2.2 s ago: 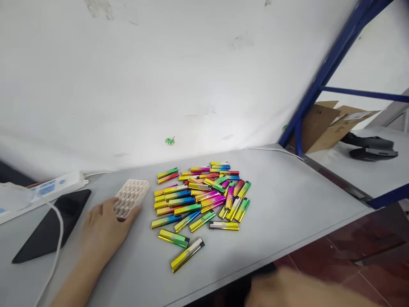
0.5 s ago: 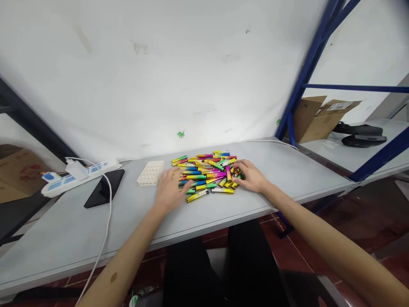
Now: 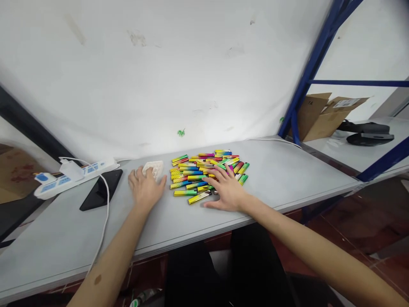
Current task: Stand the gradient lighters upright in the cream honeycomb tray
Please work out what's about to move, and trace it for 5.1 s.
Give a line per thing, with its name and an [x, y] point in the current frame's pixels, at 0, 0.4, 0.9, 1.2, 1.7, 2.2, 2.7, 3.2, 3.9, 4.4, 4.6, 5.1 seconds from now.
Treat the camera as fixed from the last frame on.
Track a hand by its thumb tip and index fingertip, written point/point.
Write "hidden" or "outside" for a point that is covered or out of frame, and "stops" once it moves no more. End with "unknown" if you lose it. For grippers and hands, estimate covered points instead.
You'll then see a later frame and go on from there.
cream honeycomb tray: [151, 170] [150, 173] [150, 173] [150, 173] [157, 168] [213, 186] [219, 196] stops
pile of gradient lighters: [208, 174] [208, 171] [210, 166] [209, 164] stops
silver-gold gradient lighter: hidden hidden hidden hidden hidden hidden [230, 178] [228, 179] [243, 162] stops
silver-gold gradient lighter: [199, 197] [202, 193] [208, 183] stops
left hand: [165, 175]/[153, 168] [208, 198]/[203, 175] [212, 186]/[205, 168] [211, 182]/[205, 165] [172, 163]/[155, 158] [211, 197]/[210, 174] [221, 210]/[218, 184] [222, 212]/[218, 184] [200, 176]/[199, 176] [203, 182]/[203, 181] stops
right hand: [203, 209]/[202, 180] [217, 194]/[219, 168] [218, 184]/[220, 162] [218, 181]/[220, 160] [220, 177]/[222, 156] [230, 162]/[230, 162] [224, 179]/[224, 178] [223, 181]/[223, 181] [244, 147]/[238, 162] [244, 148]/[246, 167] [242, 151]/[245, 168] [241, 155]/[246, 168]

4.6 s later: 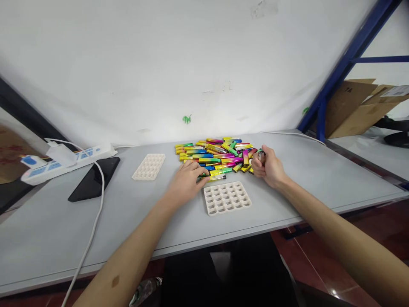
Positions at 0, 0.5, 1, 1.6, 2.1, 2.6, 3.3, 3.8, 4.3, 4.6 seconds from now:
silver-gold gradient lighter: [261, 159] [262, 160] [260, 160] [254, 156] [207, 182] stops
silver-gold gradient lighter: [217, 178] [217, 178] [217, 178] [217, 178] hidden hidden [242, 162] [241, 159] [242, 156] [242, 156]
left hand: [208, 178]/[208, 176] [208, 175]/[208, 177] [207, 175]/[207, 177] [215, 187]/[211, 178] [218, 220]/[209, 193] [216, 218]/[206, 191] [214, 203]/[202, 187] [191, 160]/[186, 172] [194, 162]/[187, 174] [194, 164]/[190, 173]
right hand: [258, 145]/[262, 165] [257, 149]/[262, 166] [256, 148]/[261, 166] [254, 147]/[249, 156] [203, 185]/[211, 181] [215, 171]/[220, 178] [233, 152]/[240, 152] [235, 144]/[232, 152] [243, 138]/[240, 160] [239, 145]/[244, 161]

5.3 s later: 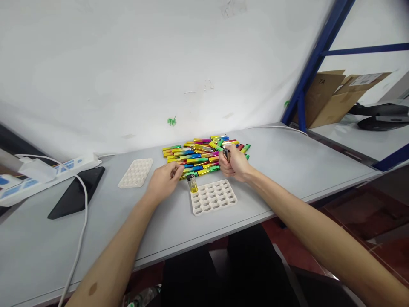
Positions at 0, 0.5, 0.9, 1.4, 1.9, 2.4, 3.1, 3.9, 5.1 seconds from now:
silver-gold gradient lighter: [227, 155] [214, 163] [204, 178] [201, 180] stops
green-gold gradient lighter: hidden hidden hidden [189, 176] [191, 173] [195, 164] [225, 154] [223, 155] [209, 175]
left hand: [183, 167]/[182, 174] [183, 168]/[182, 174] [185, 170]/[183, 175] [184, 180]/[184, 177] [185, 176]/[185, 179] [189, 166]/[192, 165] [187, 173]/[188, 172] [187, 173]/[188, 173] [186, 167]/[186, 174]
right hand: [222, 145]/[227, 161] [210, 156]/[212, 163] [201, 179]/[204, 174] [198, 182]/[199, 172] [207, 162]/[203, 169] [197, 165]/[200, 163] [220, 137]/[220, 153] [220, 145]/[224, 160] [208, 174]/[211, 169]

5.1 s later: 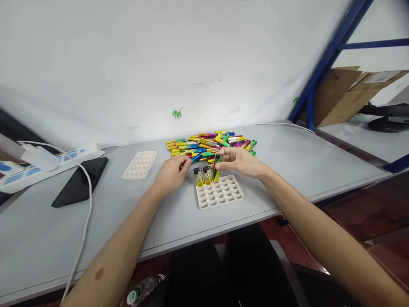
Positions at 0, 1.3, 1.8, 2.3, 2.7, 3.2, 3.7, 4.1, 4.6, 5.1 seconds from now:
blue-gold gradient lighter: [192, 160] [218, 150] [229, 149] [229, 150] [231, 149] [224, 167] [223, 171] stops
blue-gold gradient lighter: hidden hidden [188, 163] [187, 164] [185, 161] [179, 156] [182, 158] [185, 158] [200, 155] [232, 142]
left hand: [191, 160]/[191, 167] [195, 160]/[197, 156] [190, 165]/[188, 162] [189, 166]/[188, 161] [182, 161]/[184, 165] [179, 159]/[181, 155] [182, 163]/[185, 158] [186, 162]/[189, 157] [200, 160]/[199, 155] [190, 164]/[199, 154]
right hand: [215, 167]/[218, 163] [218, 143]/[223, 145] [226, 137]/[229, 155] [227, 135]/[229, 156] [229, 136]/[227, 155] [218, 157]/[221, 159] [219, 160]/[222, 163] [224, 144]/[219, 163] [208, 158]/[207, 150] [229, 131]/[231, 138]

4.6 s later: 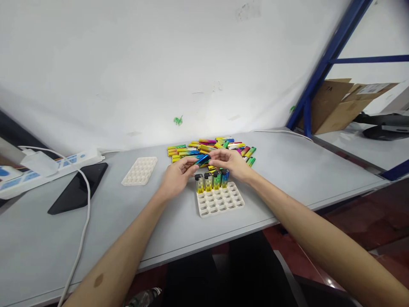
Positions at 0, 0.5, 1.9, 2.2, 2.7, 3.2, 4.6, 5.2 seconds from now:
blue-gold gradient lighter: [200, 161] [232, 149] [232, 153] [233, 172] [233, 173] stops
green-gold gradient lighter: hidden hidden [179, 164] [178, 164] [180, 164] [184, 163] [244, 140] [240, 147]
left hand: [200, 166]/[199, 162] [190, 170]/[199, 160] [180, 168]/[177, 163] [182, 164]/[180, 159] [186, 162]/[185, 154] [188, 163]/[187, 159] [196, 170]/[210, 168] [201, 175]/[209, 169]
right hand: [209, 164]/[208, 157] [229, 139]/[231, 145] [233, 143]/[230, 154] [229, 171]/[236, 170] [231, 176]/[236, 170] [235, 161]/[231, 167] [243, 125]/[239, 136] [238, 136]/[239, 151]

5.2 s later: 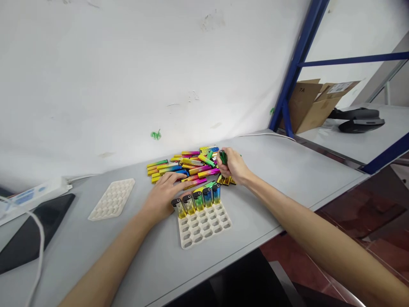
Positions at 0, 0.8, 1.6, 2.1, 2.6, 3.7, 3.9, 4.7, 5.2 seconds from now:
green-gold gradient lighter: [223, 159] [223, 158] [186, 215] [181, 216] stops
green-gold gradient lighter: [204, 187] [204, 187] [204, 187] [187, 188] [183, 171] [212, 159] [212, 158] [211, 156] [202, 192]
magenta-gold gradient lighter: hidden hidden hidden hidden [191, 185] [188, 190] [188, 189] [185, 189] [179, 183]
left hand: [186, 194]/[194, 186] [182, 193]/[198, 193] [180, 196]/[183, 196] [182, 190]/[183, 193] [178, 174]/[181, 176] [186, 187]/[181, 193] [187, 188]/[182, 191] [184, 193]/[185, 189] [183, 187]/[184, 178]
right hand: [219, 148]/[222, 163] [222, 143]/[215, 157] [183, 222]/[185, 214] [180, 224]/[177, 205] [182, 167]/[184, 167] [209, 149]/[214, 165] [209, 150]/[214, 164] [210, 141]/[205, 158] [200, 192]/[195, 175]

